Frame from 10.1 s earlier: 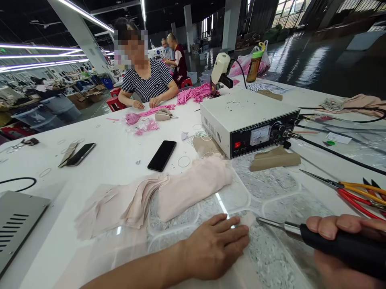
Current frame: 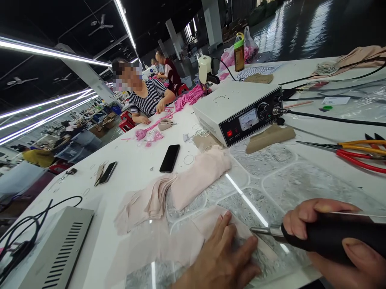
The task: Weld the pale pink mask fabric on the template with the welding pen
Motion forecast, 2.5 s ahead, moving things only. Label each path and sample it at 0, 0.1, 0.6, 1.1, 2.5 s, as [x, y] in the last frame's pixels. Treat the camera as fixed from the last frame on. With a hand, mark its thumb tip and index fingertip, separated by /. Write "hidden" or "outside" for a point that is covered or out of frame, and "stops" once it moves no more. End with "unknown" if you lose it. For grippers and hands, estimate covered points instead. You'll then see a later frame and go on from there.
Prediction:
black welding pen with metal tip: [318, 236] [313, 233] [305, 231] [307, 231] [310, 230]
right hand: [342, 231]/[322, 215] [335, 229]/[318, 214] [336, 230]/[316, 210] [337, 223]/[316, 206] [337, 224]/[318, 207]

